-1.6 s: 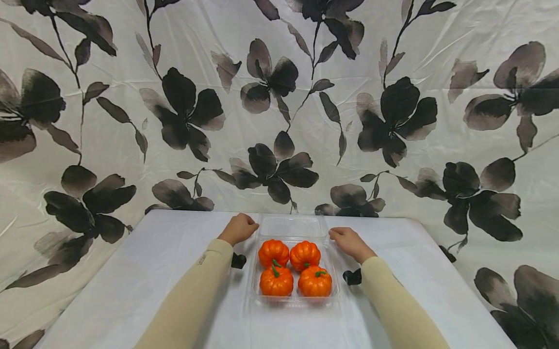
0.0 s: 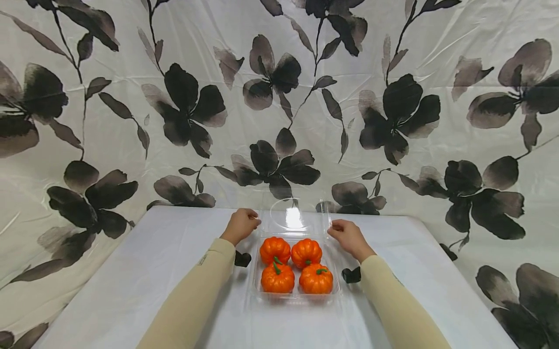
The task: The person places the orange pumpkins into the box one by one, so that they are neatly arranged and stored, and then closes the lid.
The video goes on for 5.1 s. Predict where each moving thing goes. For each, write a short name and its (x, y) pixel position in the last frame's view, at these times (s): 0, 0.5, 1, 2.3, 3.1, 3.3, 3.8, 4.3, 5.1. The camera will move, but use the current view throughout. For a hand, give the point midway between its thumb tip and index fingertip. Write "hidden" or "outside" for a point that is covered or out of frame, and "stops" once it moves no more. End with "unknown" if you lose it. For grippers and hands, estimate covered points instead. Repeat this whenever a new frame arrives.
clear plastic clamshell box: (296, 255) (297, 247) (296, 247) (293, 242) (292, 244) (292, 246) (292, 251) stops
left hand: (252, 218) (254, 206) (253, 193) (246, 194) (241, 210) (240, 215) (240, 229) (236, 242) (240, 251)
right hand: (321, 225) (323, 218) (325, 206) (328, 203) (327, 217) (326, 223) (327, 234) (328, 245) (326, 249)

